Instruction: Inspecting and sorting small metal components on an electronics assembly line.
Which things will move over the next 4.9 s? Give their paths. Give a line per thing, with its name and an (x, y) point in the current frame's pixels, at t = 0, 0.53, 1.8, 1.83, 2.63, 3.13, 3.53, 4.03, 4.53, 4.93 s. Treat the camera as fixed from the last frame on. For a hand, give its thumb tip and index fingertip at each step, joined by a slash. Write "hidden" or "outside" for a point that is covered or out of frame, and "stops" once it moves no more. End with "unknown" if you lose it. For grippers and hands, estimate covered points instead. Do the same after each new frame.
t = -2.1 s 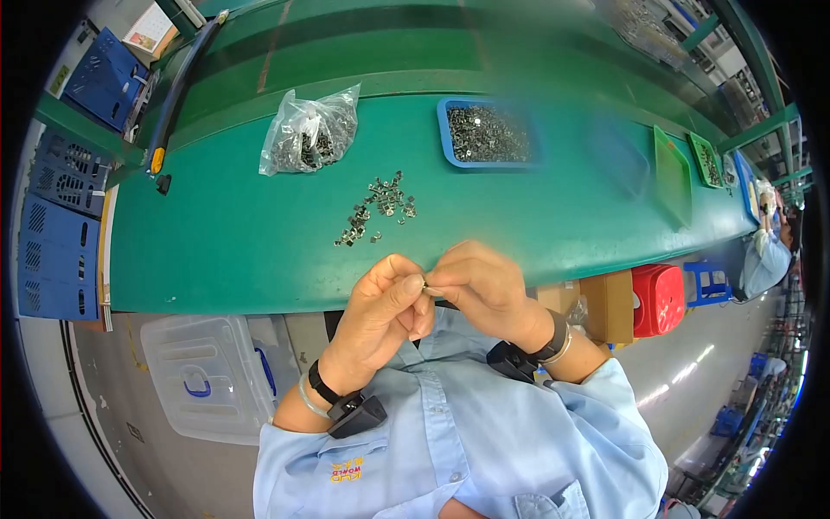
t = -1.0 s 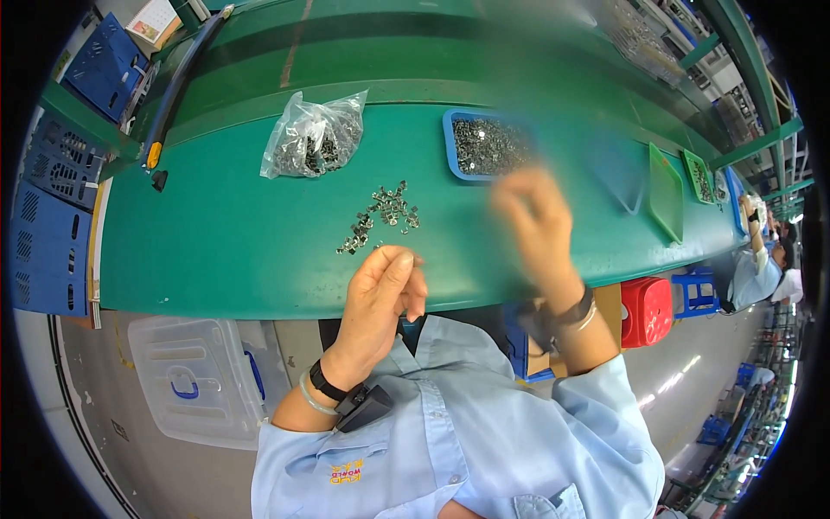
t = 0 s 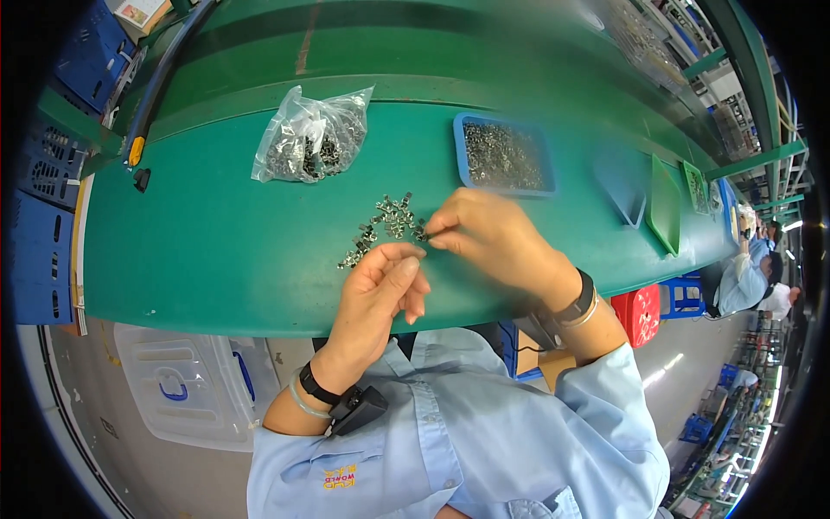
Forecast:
small metal clip: (424, 236) (439, 279) (442, 306) (442, 305) (449, 311) (450, 307) (450, 301) hidden hidden hidden
small metal clip: hidden hidden hidden hidden hidden hidden hidden hidden (422, 221) (431, 276)
left hand: (408, 258)/(420, 258) (422, 273)/(440, 278) (430, 296)/(438, 303) (431, 297)/(438, 303) (433, 302)/(441, 311) (441, 300)/(441, 308) (434, 288)/(438, 306) (413, 276)/(422, 287) (399, 281)/(410, 286) (420, 272)/(428, 274)
right hand: (441, 245)/(435, 231) (446, 288)/(447, 274) (444, 312)/(454, 304) (445, 312)/(455, 304) (452, 314)/(456, 307) (452, 308)/(455, 303) (449, 306)/(453, 296) (508, 211)/(507, 208) (433, 226)/(432, 214) (439, 284)/(442, 270)

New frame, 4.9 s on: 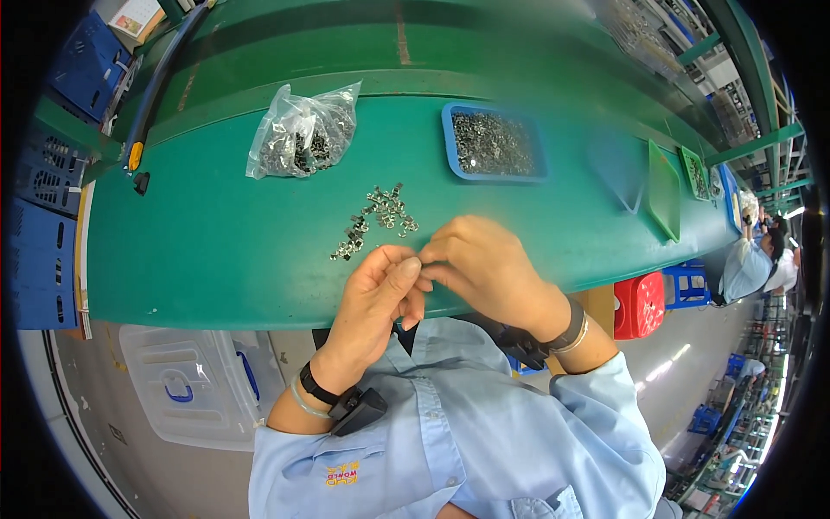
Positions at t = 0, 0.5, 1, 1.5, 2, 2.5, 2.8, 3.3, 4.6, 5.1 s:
small metal clip: (421, 263) (429, 288) (434, 296) (437, 301) (445, 297) (448, 306) (446, 301) hidden hidden hidden
small metal clip: hidden hidden hidden hidden hidden hidden hidden hidden (432, 266) (444, 281)
left hand: (410, 259)/(419, 262) (412, 276)/(426, 289) (421, 287)/(429, 292) (424, 293)/(428, 299) (429, 290)/(435, 299) (437, 299)/(436, 307) (437, 294)/(436, 301) (401, 274)/(421, 285) (418, 263)/(428, 263) (433, 280)/(438, 277)
right hand: (430, 272)/(431, 257) (437, 297)/(441, 281) (440, 299)/(445, 288) (443, 306)/(449, 298) (448, 304)/(453, 294) (450, 308)/(455, 302) (451, 303)/(455, 298) (499, 213)/(502, 206) (437, 279)/(438, 260) (446, 290)/(448, 274)

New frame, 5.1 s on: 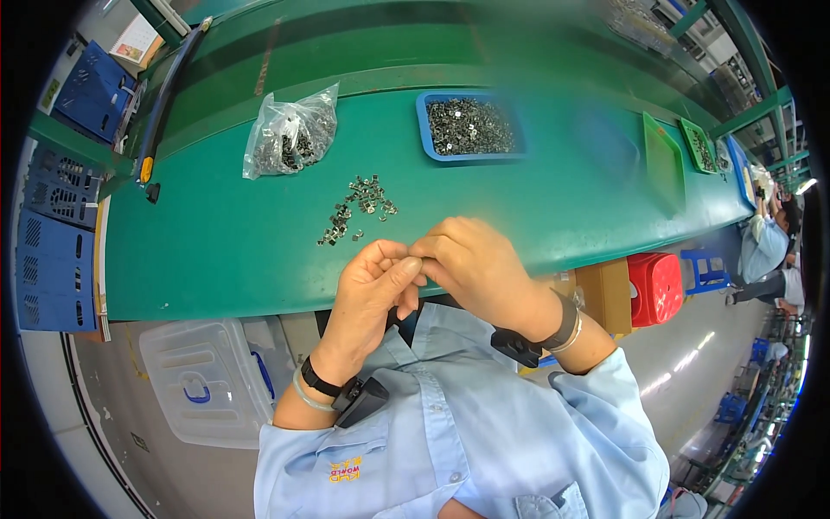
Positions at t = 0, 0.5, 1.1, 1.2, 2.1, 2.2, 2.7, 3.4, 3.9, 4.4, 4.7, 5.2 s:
small metal clip: (420, 258) (408, 262) (409, 267) (409, 271) (415, 271) (418, 268) (417, 278) (417, 271) hidden hidden hidden hidden
small metal clip: hidden hidden hidden hidden hidden hidden hidden hidden hidden (377, 178) (394, 182) (406, 241)
left hand: (408, 257)/(416, 255) (398, 261)/(412, 259) (387, 260)/(406, 269) (388, 261)/(408, 271) (404, 266)/(411, 273) (405, 263)/(411, 271) (400, 269)/(409, 279) (400, 262)/(407, 275) (381, 250)/(395, 256) (372, 255)/(386, 260) (371, 250)/(386, 256) (390, 236)/(408, 248)
right hand: (423, 267)/(421, 249) (421, 268)/(422, 254) (420, 277)/(421, 264) (418, 280)/(421, 267) (422, 278)/(424, 267) (424, 273)/(426, 263) (426, 282)/(426, 274) (420, 278)/(422, 269) (471, 171)/(468, 163) (391, 179)/(378, 170) (406, 187)/(398, 178) (417, 251)/(411, 235)

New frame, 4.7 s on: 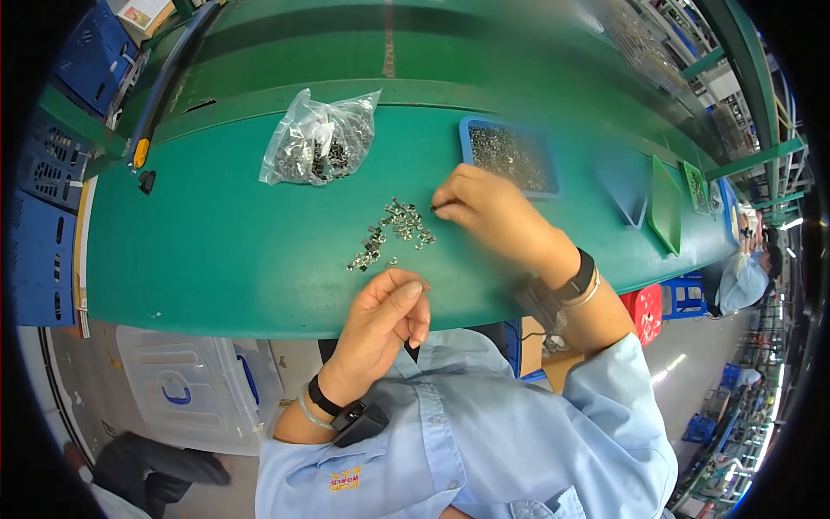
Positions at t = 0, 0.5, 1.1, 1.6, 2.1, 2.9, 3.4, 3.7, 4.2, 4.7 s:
small metal clip: (433, 209) (449, 276) (451, 292) (442, 300) (446, 301) (450, 311) (449, 302) (453, 306) stops
left hand: (411, 281)/(424, 288) (435, 270)/(448, 282) (435, 286)/(448, 291) (430, 295)/(436, 298) (434, 295)/(437, 300) (440, 305)/(441, 309) (438, 293)/(438, 302) (443, 298)/(445, 302) (444, 300)/(446, 305) (443, 303)/(448, 312)
right hand: (446, 215)/(438, 205) (459, 286)/(457, 271) (460, 296)/(462, 288) (449, 307)/(456, 299) (450, 306)/(456, 299) (454, 313)/(459, 311) (454, 308)/(464, 301) (454, 310)/(465, 302) stops

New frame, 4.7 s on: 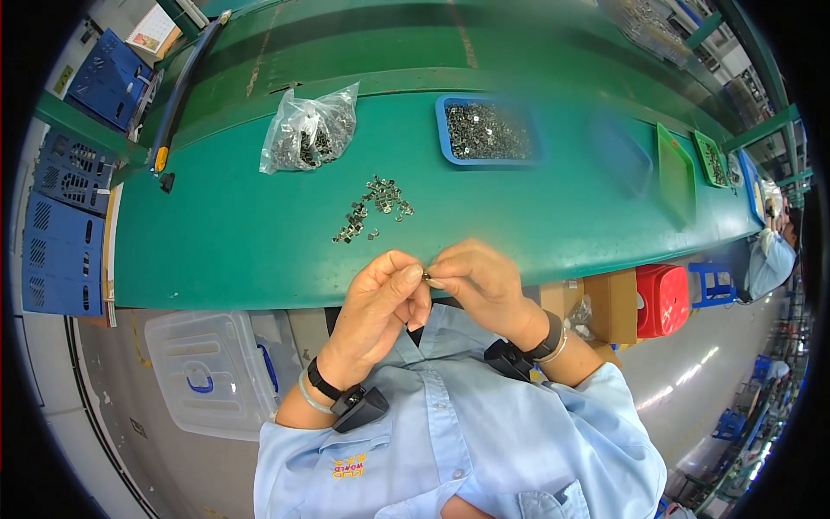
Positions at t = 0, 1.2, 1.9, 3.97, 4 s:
small metal clip: hidden (410, 212) (423, 245) (428, 271) (427, 270)
left hand: (411, 266)/(419, 277) (383, 250)/(397, 255) (409, 243)/(422, 246) (409, 262)/(421, 269) (409, 263)/(421, 270)
right hand: (434, 281)/(435, 273) (425, 216)/(422, 205) (433, 252)/(429, 238) (433, 278)/(435, 266) (433, 278)/(435, 267)

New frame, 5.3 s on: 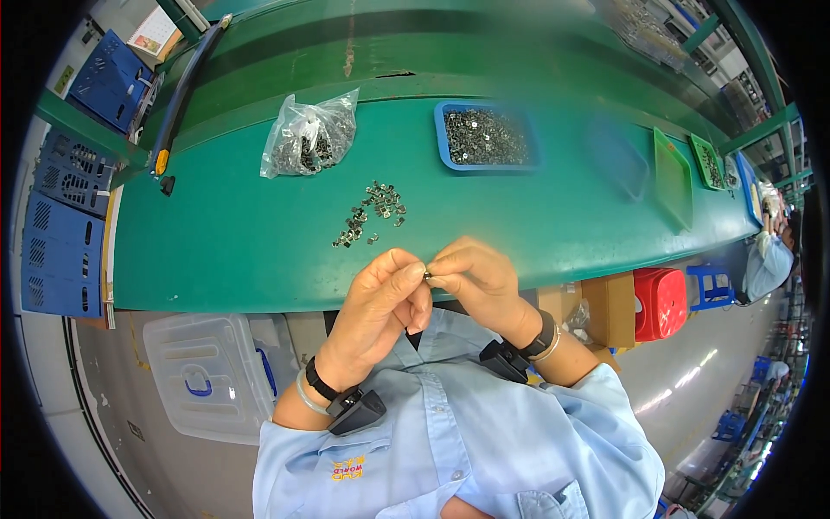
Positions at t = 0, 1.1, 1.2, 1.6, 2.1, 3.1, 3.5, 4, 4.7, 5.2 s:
small metal clip: hidden (407, 194) (413, 200) (420, 214) (414, 246) (415, 267) (413, 272) (418, 272) (418, 280) (421, 274)
left hand: (412, 262)/(422, 274) (392, 255)/(404, 255) (393, 246)/(406, 242) (398, 221)/(410, 217) (397, 240)/(415, 246) (405, 266)/(417, 265) (401, 265)/(408, 272) stops
right hand: (432, 277)/(434, 270) (419, 201)/(417, 192) (424, 205)/(422, 197) (428, 217)/(426, 208) (421, 254)/(419, 239) (426, 273)/(427, 259) (424, 277)/(423, 264) (427, 277)/(426, 265) (423, 285)/(427, 275) (427, 281)/(429, 271)

